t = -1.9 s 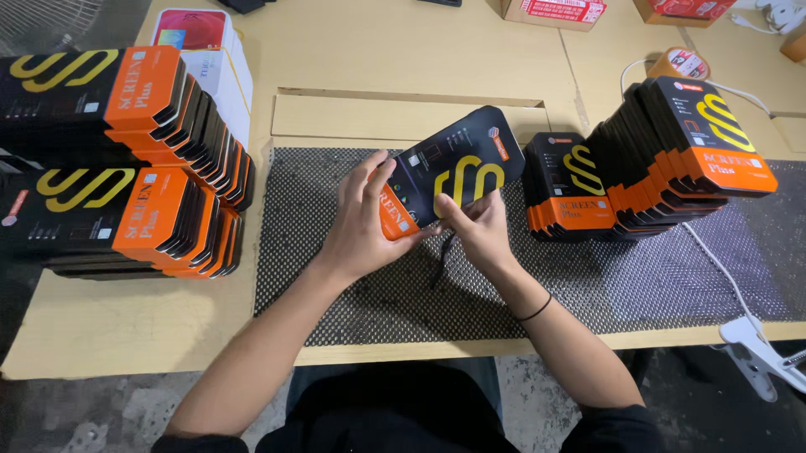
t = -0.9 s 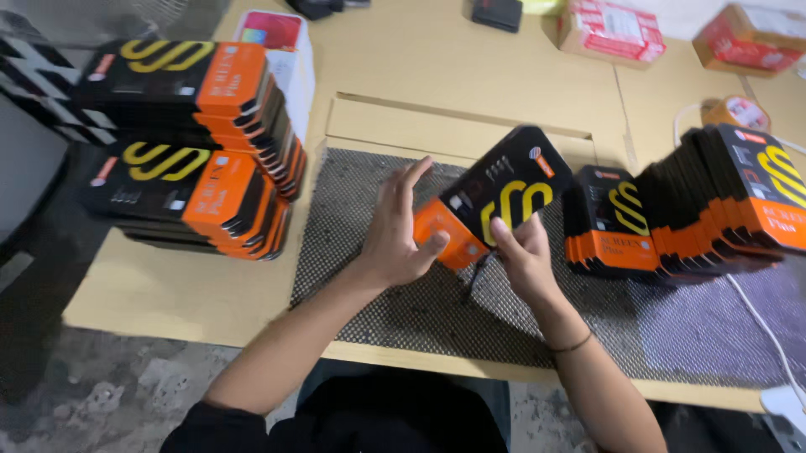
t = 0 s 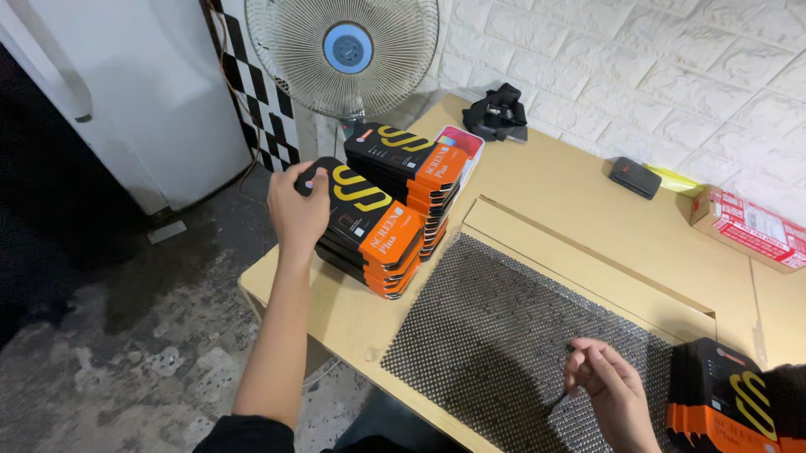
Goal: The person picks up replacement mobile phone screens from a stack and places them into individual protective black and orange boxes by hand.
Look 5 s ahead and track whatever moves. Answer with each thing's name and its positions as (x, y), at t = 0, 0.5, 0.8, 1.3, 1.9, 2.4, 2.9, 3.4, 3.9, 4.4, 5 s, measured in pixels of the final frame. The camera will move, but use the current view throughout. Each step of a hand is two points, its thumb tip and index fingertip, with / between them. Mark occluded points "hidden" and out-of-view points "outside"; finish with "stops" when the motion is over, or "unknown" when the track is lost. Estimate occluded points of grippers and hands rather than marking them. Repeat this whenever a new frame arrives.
black and orange screen box: (737, 398) (737, 398) (737, 398) (737, 398) (731, 383) (611, 323) (564, 343) (622, 324) (558, 350) (534, 368) (542, 374)
orange Screen Plus box sleeve: (746, 439) (746, 439) (746, 439) (746, 439) (748, 439) (639, 364) (531, 378) (546, 353) (466, 301) stops
small black barcode scanner with blue button: hidden hidden hidden (590, 359) (615, 377) stops
left hand: (319, 169)/(314, 162) (329, 173)/(317, 164) (546, 278)/(536, 275) (575, 344)/(569, 336) (561, 334)/(552, 337) (568, 322)/(563, 295) (564, 309)/(561, 299) (551, 380)/(568, 287) (561, 310)/(557, 279) (570, 350)/(574, 323) (567, 345)/(547, 337)
right hand: (594, 352)/(571, 344) (592, 352)/(571, 344) (585, 351)/(570, 344) (590, 350)/(600, 337) (699, 372)/(704, 368) (595, 359)/(596, 334) (579, 347)/(574, 351) (641, 338)/(633, 337) (572, 335)/(578, 327) (561, 362)/(566, 345) (580, 369)/(592, 342)

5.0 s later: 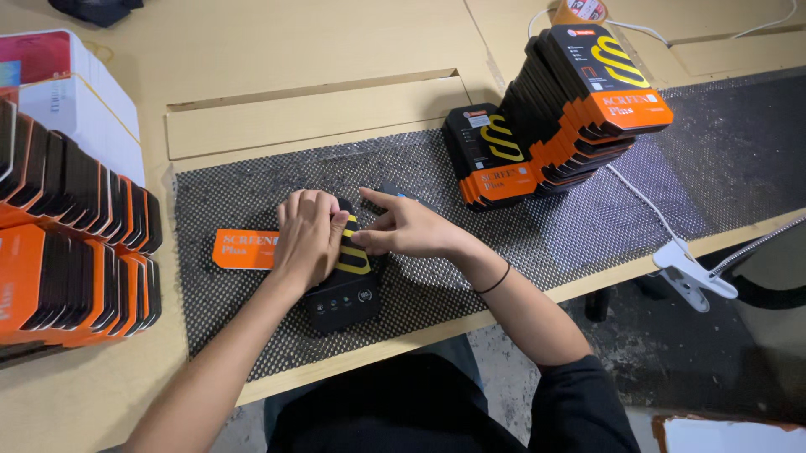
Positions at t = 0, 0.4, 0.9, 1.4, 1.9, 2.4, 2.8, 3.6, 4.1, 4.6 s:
black and orange screen box: (338, 267) (338, 268) (329, 269) (311, 271) stops
replacement phone screen with printed film: hidden hidden hidden (330, 268) (326, 253) (266, 211) (277, 208) (291, 226) (286, 243) (336, 152)
white and orange card: hidden hidden hidden hidden hidden (320, 232) (314, 283) stops
left hand: (347, 213)/(333, 216) (343, 211)/(331, 218) (302, 181)/(295, 194) (265, 212)/(263, 199) (299, 226)/(295, 211) (220, 168)/(218, 157) (226, 170)/(224, 160) (238, 175)/(239, 158) (257, 185)/(253, 181) (309, 235)/(308, 237)
right hand: (360, 237)/(365, 193) (356, 233)/(362, 196) (340, 239)/(345, 204) (335, 242)/(335, 208) (339, 232)/(339, 194) (348, 204)/(345, 199) (344, 237)/(340, 196) (321, 283)/(329, 288) (311, 302)/(318, 308) (341, 208)/(343, 216)

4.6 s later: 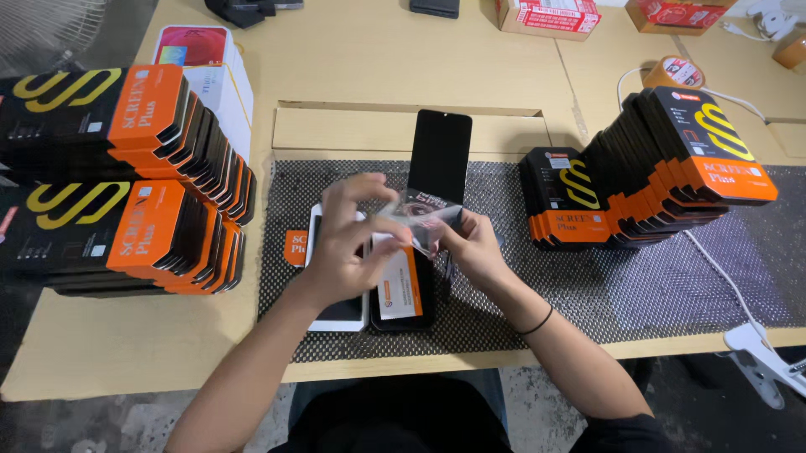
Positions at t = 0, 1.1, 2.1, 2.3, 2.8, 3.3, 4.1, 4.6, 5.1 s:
replacement phone screen with printed film: (438, 170) (428, 179) (426, 173) (429, 170) (422, 180) (383, 222) (409, 195) (411, 194) (396, 207)
left hand: (408, 239)/(406, 241) (469, 361)/(477, 349) (437, 271)/(434, 233) (430, 255)/(382, 169) (419, 248)/(414, 237) (387, 209)/(381, 200) (402, 221)/(394, 203) (380, 205)/(376, 238) (370, 202)/(365, 239)
right hand: (425, 221)/(425, 229) (421, 243)/(404, 242) (415, 238)/(415, 244) (419, 235)/(418, 244) (418, 261)/(409, 265) (404, 284)/(402, 305) (417, 262)/(410, 279) (416, 262)/(409, 273) (409, 270)/(401, 282)

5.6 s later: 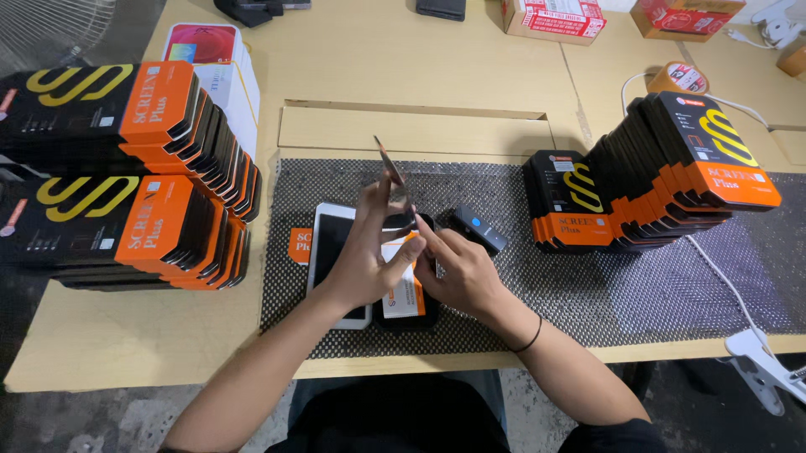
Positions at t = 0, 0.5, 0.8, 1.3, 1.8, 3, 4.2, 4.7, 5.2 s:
replacement phone screen with printed film: (395, 189) (385, 188) (404, 176) (430, 188) (459, 165) (446, 172) (464, 154) (446, 169) (426, 182)
left hand: (422, 238)/(391, 173) (387, 205)/(384, 176) (407, 229)/(389, 169) (422, 264)/(403, 172) (446, 247)/(449, 247) (455, 259)/(451, 254) (470, 303)/(477, 291) (452, 274)/(463, 251) (440, 283)/(458, 276)
right hand: (425, 251)/(415, 221) (414, 252)/(420, 214) (421, 243)/(423, 229) (427, 242)/(421, 214) (454, 221)/(451, 201) (448, 221)/(444, 202) (466, 202)/(463, 188) (462, 209)/(448, 195) (445, 225)/(433, 210)

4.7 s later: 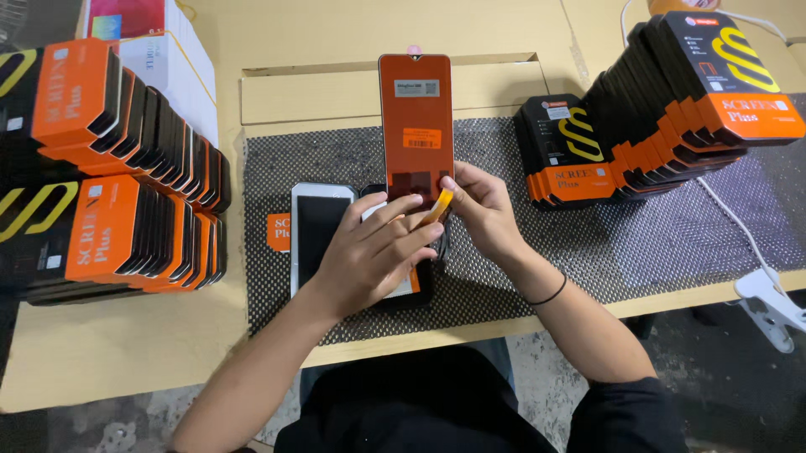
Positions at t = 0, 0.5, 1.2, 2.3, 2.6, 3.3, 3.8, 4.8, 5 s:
replacement phone screen with printed film: (418, 132) (395, 150) (385, 159) (383, 178) (385, 211) (394, 162) (409, 159) (431, 177) (418, 168)
left hand: (435, 250)/(443, 226) (417, 266)/(436, 257) (428, 272)/(436, 260) (410, 234)/(426, 224) (403, 237)/(415, 230) (341, 193)/(356, 174) (378, 193)/(371, 174) (452, 261)/(421, 190) (404, 219)/(406, 185)
right hand: (442, 175)/(427, 160) (425, 195)/(411, 178) (425, 209)/(412, 197) (429, 200)/(405, 207) (426, 207)/(412, 233) (439, 180)/(443, 148) (481, 138)/(481, 128) (434, 189)/(439, 198) (431, 216)/(423, 175)

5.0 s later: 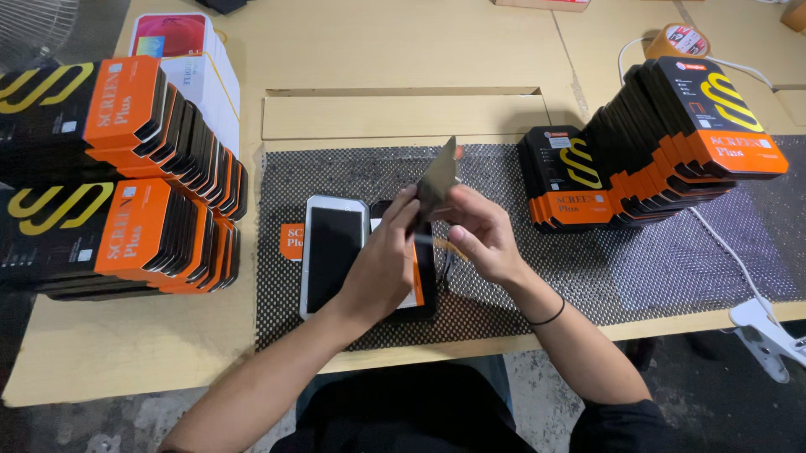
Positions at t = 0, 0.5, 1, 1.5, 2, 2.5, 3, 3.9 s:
replacement phone screen with printed film: (432, 186) (361, 167) (361, 167) (368, 170) (375, 172) (370, 173) (383, 174) (451, 246)
small black barcode scanner with blue button: hidden (463, 209) (458, 211) (465, 205) (456, 247) (452, 206) (467, 196) hidden
left hand: (416, 233)/(420, 202) (374, 201)/(353, 164) (386, 207)/(357, 165) (385, 207)/(367, 177) (385, 213)/(369, 179) (392, 215)/(370, 174) (398, 220)/(362, 163) (426, 291)/(442, 215)
right hand: (442, 231)/(436, 193) (461, 233)/(462, 201) (439, 222)/(446, 201) (438, 214)/(456, 192) (439, 268)/(454, 247) (436, 219)/(444, 210) (463, 208)/(468, 191) (464, 233)/(451, 198)

